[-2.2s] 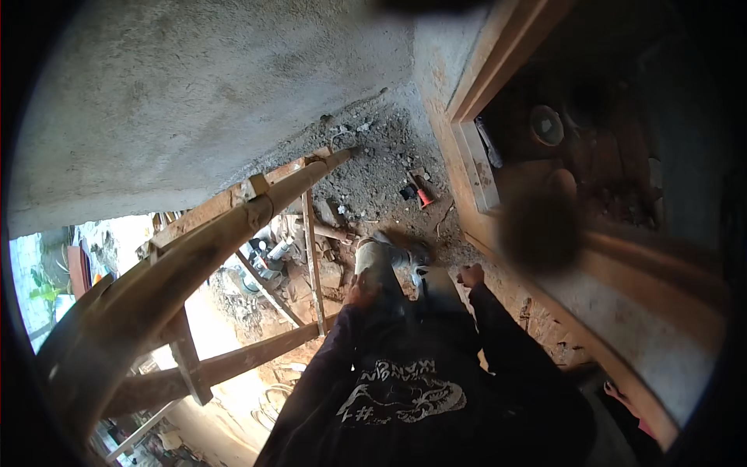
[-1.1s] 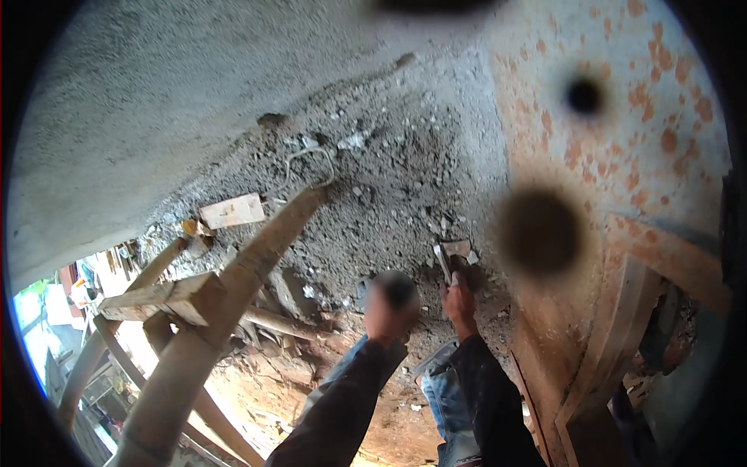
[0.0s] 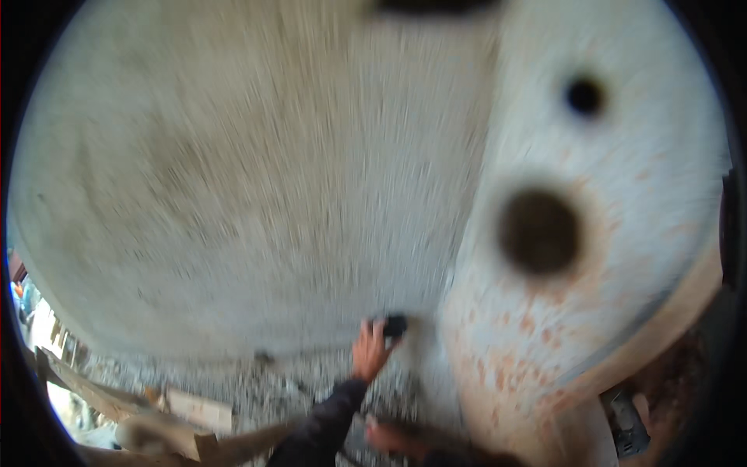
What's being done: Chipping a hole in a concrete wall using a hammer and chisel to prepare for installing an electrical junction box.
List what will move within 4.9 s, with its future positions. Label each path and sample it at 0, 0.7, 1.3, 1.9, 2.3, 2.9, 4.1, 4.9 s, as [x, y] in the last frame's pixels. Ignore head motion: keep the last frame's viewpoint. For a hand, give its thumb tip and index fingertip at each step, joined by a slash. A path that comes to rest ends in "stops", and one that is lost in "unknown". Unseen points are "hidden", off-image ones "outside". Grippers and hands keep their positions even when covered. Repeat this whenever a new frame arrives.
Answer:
black plastic junction box: [394, 326] [380, 319] [384, 319] [387, 325] [381, 320] stops
steel chisel with red grip: hidden hidden [365, 426] [373, 440] [377, 435] [386, 431] [407, 416] [409, 407]
left hand: [384, 342]/[365, 323] [400, 324]/[369, 311] [378, 319]/[380, 323] [379, 320]/[382, 335] [372, 318]/[378, 331] [367, 319]/[385, 325] [380, 324]/[373, 328] [364, 324]/[379, 326]
right hand: [354, 432]/[354, 421] [380, 306]/[364, 309] [361, 436]/[367, 434] [366, 440]/[370, 431] [373, 437]/[372, 431] [381, 438]/[382, 429] [401, 426]/[404, 414] [411, 422]/[411, 407]

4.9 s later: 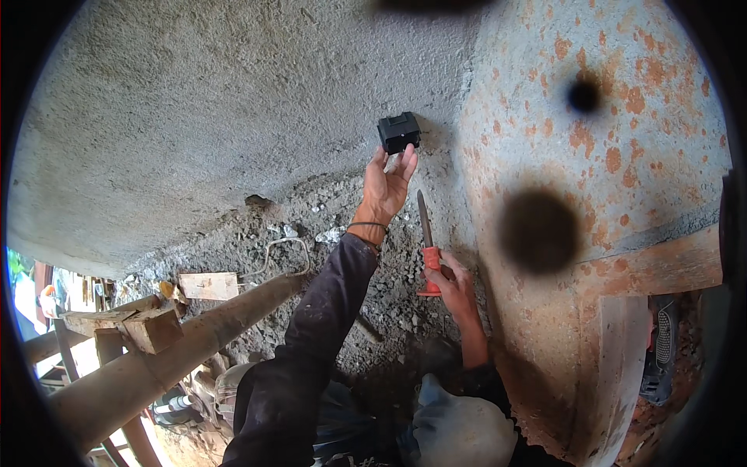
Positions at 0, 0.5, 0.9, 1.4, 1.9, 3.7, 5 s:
black plastic junction box: [399, 132] [399, 135] [393, 136] [394, 133] [390, 131] [390, 146] [386, 130]
steel chisel with red grip: [430, 248] [442, 247] [437, 247] [427, 261] [422, 262] hidden [435, 253]
left hand: [377, 137]/[398, 141] [387, 125]/[395, 141] [386, 129]/[391, 140] [385, 129]/[384, 138] [381, 128]/[384, 138] [382, 138]/[392, 152] [380, 126]/[394, 140]
right hand: [431, 267]/[433, 247] [439, 265]/[447, 244] [437, 268]/[443, 246] [428, 281]/[434, 257] [423, 284]/[429, 260] [383, 164]/[375, 137] [434, 267]/[439, 250]

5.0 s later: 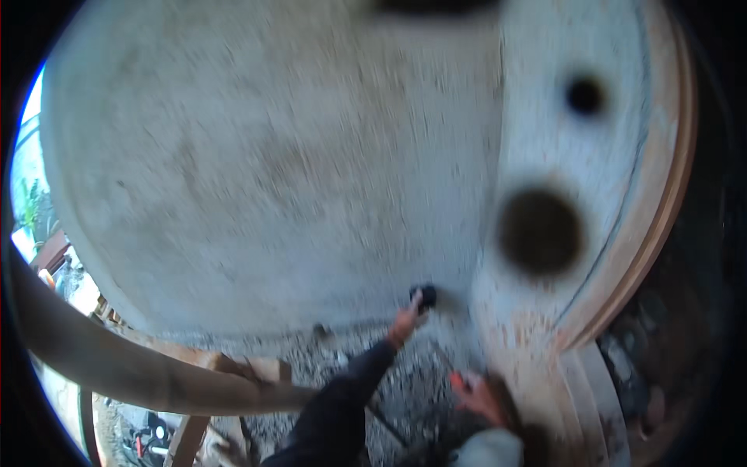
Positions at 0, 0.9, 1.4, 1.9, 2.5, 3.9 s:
steel chisel with red grip: [454, 377] [462, 332] [440, 311] [437, 307] [438, 303] [453, 306]
right hand: [453, 385]/[457, 376] [466, 342]/[470, 325] [450, 318]/[448, 306] [443, 306]/[442, 304] [444, 302]/[440, 298] [458, 307]/[457, 299]

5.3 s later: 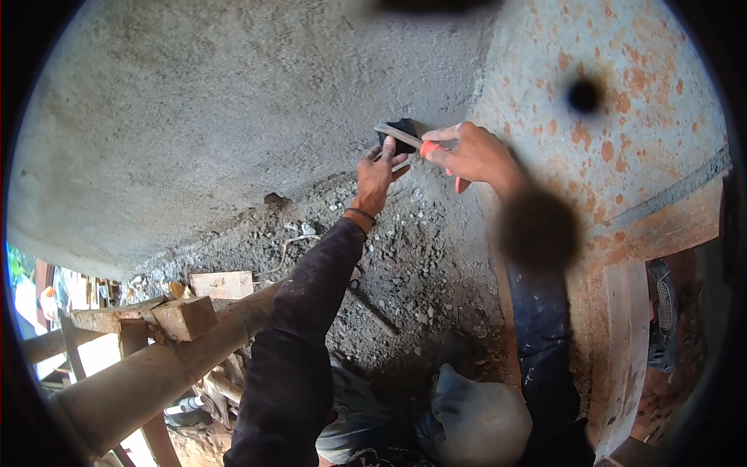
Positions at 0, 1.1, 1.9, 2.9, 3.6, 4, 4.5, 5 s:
black plastic junction box: [398, 137] [397, 139] [397, 138] [397, 137] [401, 140] [393, 135] [272, 124] [219, 315]
steel chisel with red grip: [424, 146] [434, 149] [442, 176] [383, 243] [369, 182] [385, 236] [399, 187] [351, 206]
left hand: [388, 135]/[391, 143] [387, 136]/[393, 144] [387, 134]/[390, 144] [387, 131]/[397, 142] [389, 137]/[391, 139] [377, 133]/[388, 141] [236, 130]/[274, 126] [189, 314]/[240, 267]
right hand: [435, 149]/[432, 140] [439, 149]/[436, 144] [453, 173]/[443, 167] [380, 228]/[377, 217] [357, 204]/[365, 190] [388, 209]/[384, 212] [405, 179]/[385, 189] [353, 197]/[345, 223]

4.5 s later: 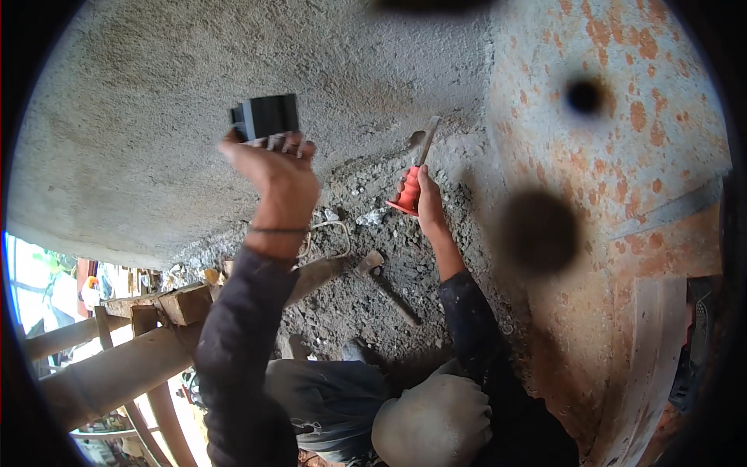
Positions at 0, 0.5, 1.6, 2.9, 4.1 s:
black plastic junction box: [266, 119] [211, 302] [241, 305] [455, 363] hidden
steel chisel with red grip: [416, 170] [366, 194] [428, 261] stops
hammer with dark handle: [391, 293] [391, 293] [399, 207] [400, 154] [411, 167]
left hand: [231, 130]/[269, 121] [186, 300]/[232, 258] [200, 307]/[235, 278] [452, 442]/[378, 236] [375, 460]/[385, 437]
right hand: [426, 161]/[405, 172] [371, 183]/[364, 209] [415, 234]/[417, 236] [392, 172]/[405, 182] [406, 177]/[415, 193]

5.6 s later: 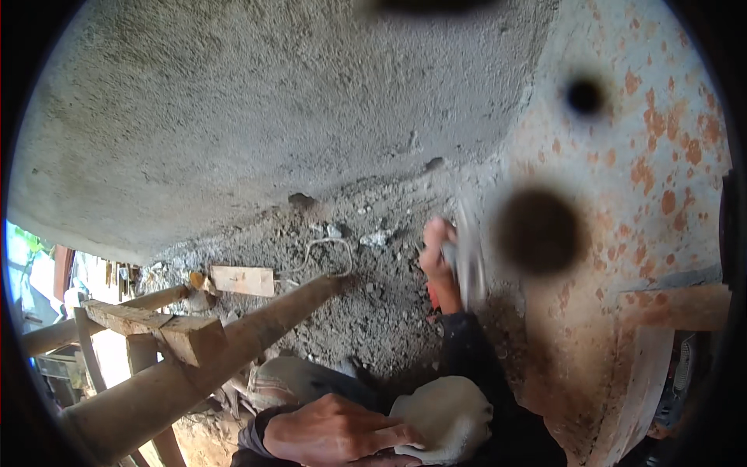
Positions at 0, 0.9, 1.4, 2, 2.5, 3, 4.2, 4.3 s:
hammer with dark handle: [465, 251] [474, 187] [492, 203] [468, 191] [502, 252] [472, 183] [483, 194] [489, 198]
left hand: [402, 455]/[413, 437] [433, 417]/[442, 397] [415, 438]/[426, 416] [433, 414]/[440, 392] [407, 438]/[423, 407] [423, 421]/[430, 396] [408, 426]/[418, 405] [399, 433]/[409, 411]
right hand: [428, 222]/[427, 237] [468, 197]/[473, 215] [473, 204]/[463, 222] [469, 201]/[465, 218] [475, 206]/[464, 219] [467, 189]/[468, 209] [458, 199]/[455, 222] [461, 201]/[455, 225]

